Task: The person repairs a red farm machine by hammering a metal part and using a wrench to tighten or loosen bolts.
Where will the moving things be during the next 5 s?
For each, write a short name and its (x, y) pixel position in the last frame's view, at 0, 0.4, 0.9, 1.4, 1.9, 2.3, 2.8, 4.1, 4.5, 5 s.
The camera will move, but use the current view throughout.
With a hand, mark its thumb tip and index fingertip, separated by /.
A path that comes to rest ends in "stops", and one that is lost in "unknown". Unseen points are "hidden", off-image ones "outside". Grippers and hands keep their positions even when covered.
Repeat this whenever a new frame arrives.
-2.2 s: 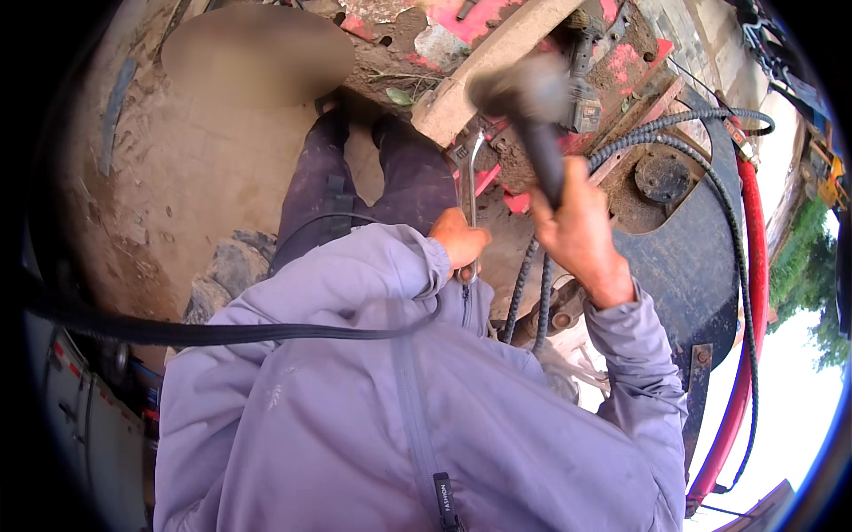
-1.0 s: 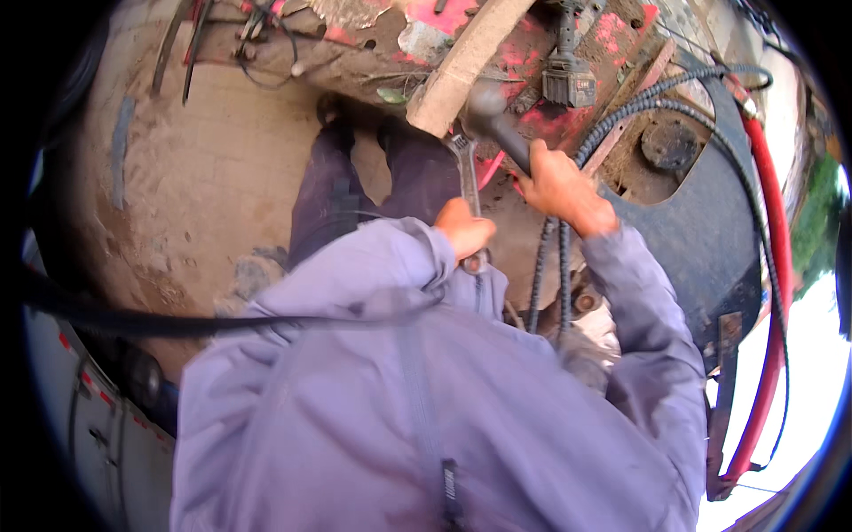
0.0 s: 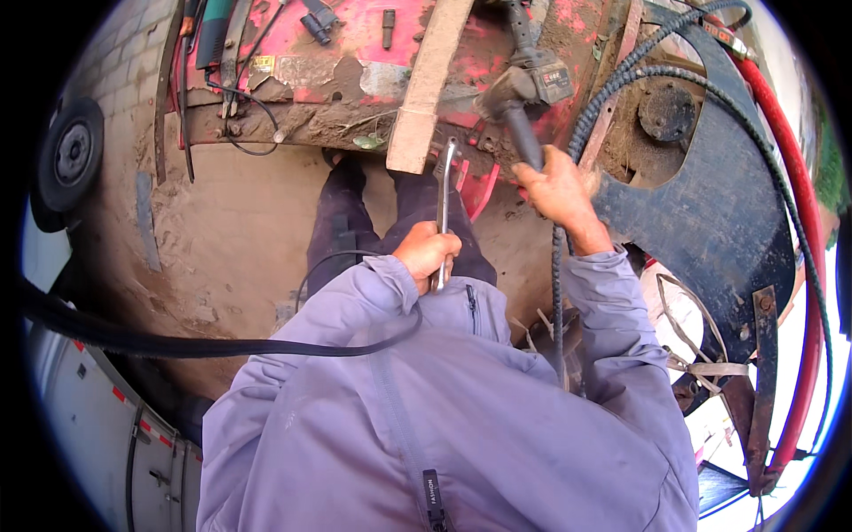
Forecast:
short sledge hammer with black handle: (518, 125) (505, 174) (486, 210) (495, 228) (473, 226) (446, 231) (476, 244) (449, 252) (466, 260) (430, 236)
silver adjustable wrench: (445, 210) (437, 205) (410, 181) (405, 182) (407, 181) (400, 180) (399, 176) (396, 149) (414, 96) (199, 133)
left hand: (458, 248)/(452, 246) (438, 244)/(432, 239) (380, 206)/(390, 206) (370, 206)/(375, 208) (362, 216)/(352, 196) (351, 207)/(340, 191) (348, 201)/(336, 181) (373, 148)/(378, 130) (397, 120)/(383, 134) (220, 121)/(213, 143)
right hand: (518, 169)/(535, 168) (488, 199)/(489, 206) (456, 230)/(454, 235) (459, 237)/(456, 240) (416, 245)/(428, 248) (390, 250)/(408, 248) (407, 251)/(427, 249) (405, 269)/(410, 273) (428, 281)/(432, 283) (401, 270)/(409, 274)

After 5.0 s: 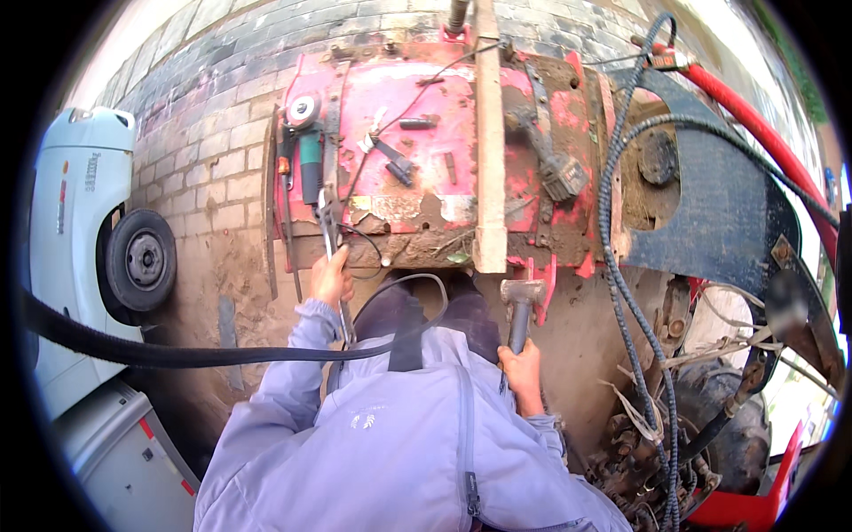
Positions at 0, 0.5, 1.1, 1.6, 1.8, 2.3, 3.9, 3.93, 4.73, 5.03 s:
short sledge hammer with black handle: (520, 314) (446, 210) (443, 172) stops
silver adjustable wrench: (333, 253) (289, 327) (326, 238) (349, 170) stops
left hand: (344, 245)/(340, 262) (300, 319)/(297, 333) (338, 263)/(328, 266) (351, 217)/(340, 209) (326, 269)/(320, 256) (113, 400)/(103, 390) (173, 14)/(177, 12) (182, 7)/(186, 6) outside outside
right hand: (503, 347)/(509, 350) (442, 243)/(445, 249) (439, 252)/(448, 261) (459, 306)/(463, 309) (448, 312)/(452, 316) (350, 334)/(357, 337) (219, 142)/(216, 149) (221, 137)/(218, 144) (324, 9)/(317, 13) outside

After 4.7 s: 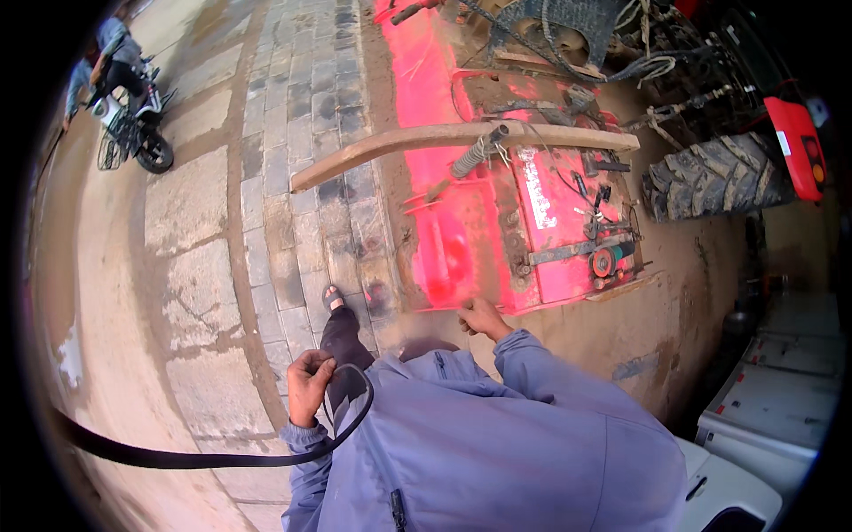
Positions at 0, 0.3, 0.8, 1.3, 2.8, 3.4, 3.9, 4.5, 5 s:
short sledge hammer with black handle: (606, 165) (606, 165) (606, 165) (606, 165) (606, 165) (606, 165) (606, 165) (606, 165) (594, 179)
left hand: (331, 364)/(329, 360) (293, 283)/(291, 275) (378, 148)/(379, 132) (394, 171)/(396, 166) (356, 176)/(361, 161) (420, 163)/(419, 149) (412, 156)/(414, 140) (416, 164)/(419, 148) (414, 162)/(415, 148)
right hand: (459, 312)/(461, 320) (420, 269)/(420, 283) (434, 150)/(427, 162) (443, 148)/(433, 154) (332, 355)/(332, 364) (509, 283)/(519, 287) (600, 189)/(608, 179) (609, 205)/(612, 190) (594, 212)/(599, 216)

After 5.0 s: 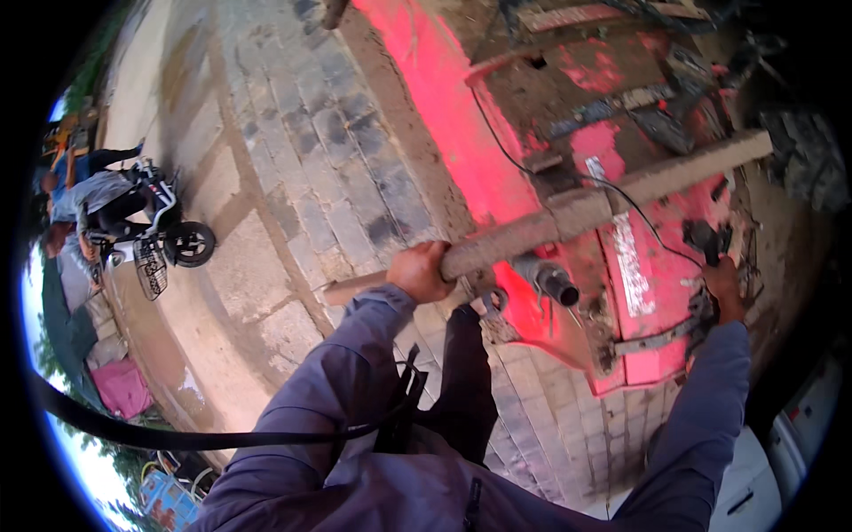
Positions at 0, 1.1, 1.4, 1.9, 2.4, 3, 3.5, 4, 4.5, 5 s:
short sledge hammer with black handle: (708, 247) (433, 505) outside (471, 488) (477, 297) (439, 292) outside (484, 384) (455, 330) (448, 452)
left hand: (446, 280)/(442, 251) (368, 336)/(368, 306) (361, 342)/(362, 318) (359, 338)/(358, 313) (360, 344)/(358, 323) (361, 351)/(359, 329) (366, 378)/(368, 362) (358, 376)/(361, 363) (358, 378)/(360, 366) (381, 334)/(381, 306)
right hand: (700, 262)/(705, 259) (464, 415)/(471, 426) (484, 418)/(491, 433) (490, 384)/(493, 386) (479, 306)/(490, 302) (455, 310)/(461, 315) (501, 424)/(526, 439) (482, 351)/(490, 355) (454, 344)/(457, 343) (437, 435)/(440, 439)

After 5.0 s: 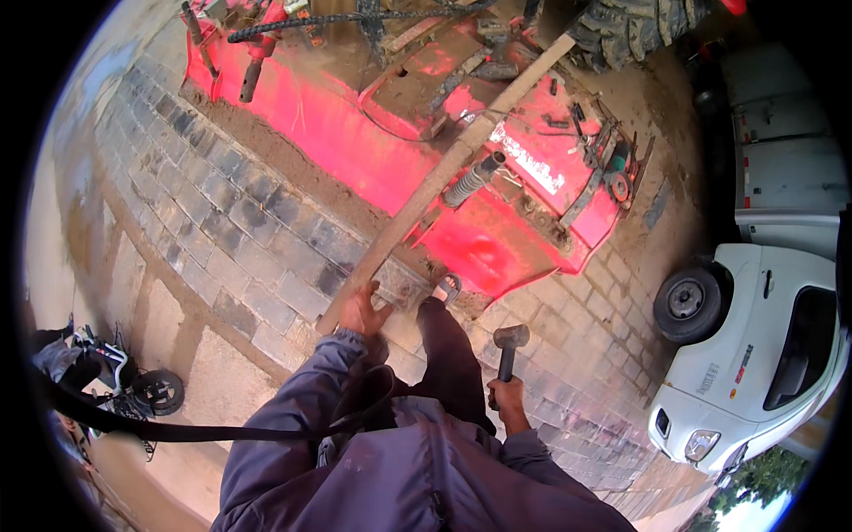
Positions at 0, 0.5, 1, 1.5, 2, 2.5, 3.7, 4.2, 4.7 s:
short sledge hammer with black handle: (507, 359) (476, 324) (431, 265) (427, 261) (439, 324) (459, 367) (598, 415) (646, 355) (674, 307)
left hand: (388, 308)/(375, 288) (371, 279)/(360, 267) (342, 333)/(335, 327) (376, 277)/(349, 258) (403, 234)/(393, 216) (396, 229)/(387, 214) (475, 346)/(465, 334) (587, 308)/(576, 300) (615, 296)/(602, 295)
right hand: (489, 381)/(493, 384) (467, 327)/(468, 329) (427, 288)/(427, 287) (422, 284)/(423, 287) (429, 346)/(432, 346) (444, 395)/(446, 396) (593, 419)/(593, 423) (645, 363)/(648, 367) (670, 317)/(674, 318)

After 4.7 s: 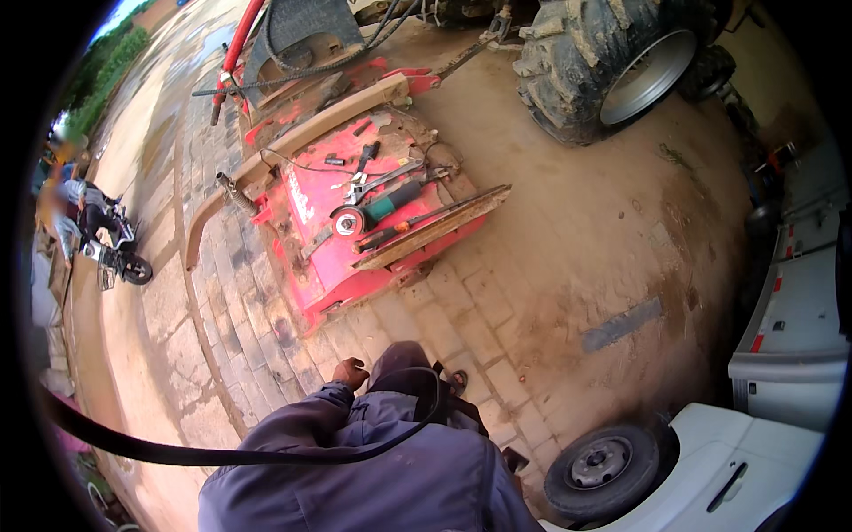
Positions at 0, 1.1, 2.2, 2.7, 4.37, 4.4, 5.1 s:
short sledge hammer with black handle: (513, 462) (568, 188) (475, 95) (452, 83) (422, 87) (403, 66) (347, 85)
left hand: (362, 377)/(357, 369) (459, 207)/(449, 206) (466, 201)/(459, 202) (494, 177)/(487, 183) (477, 184)/(471, 189) (475, 185)/(470, 189) (486, 210)/(483, 216)
right hand: (498, 469)/(501, 474) (566, 198)/(566, 200) (471, 103)/(475, 105) (448, 90)/(451, 93) (432, 96)/(435, 94) (421, 81)/(423, 79) (375, 88)/(373, 85)

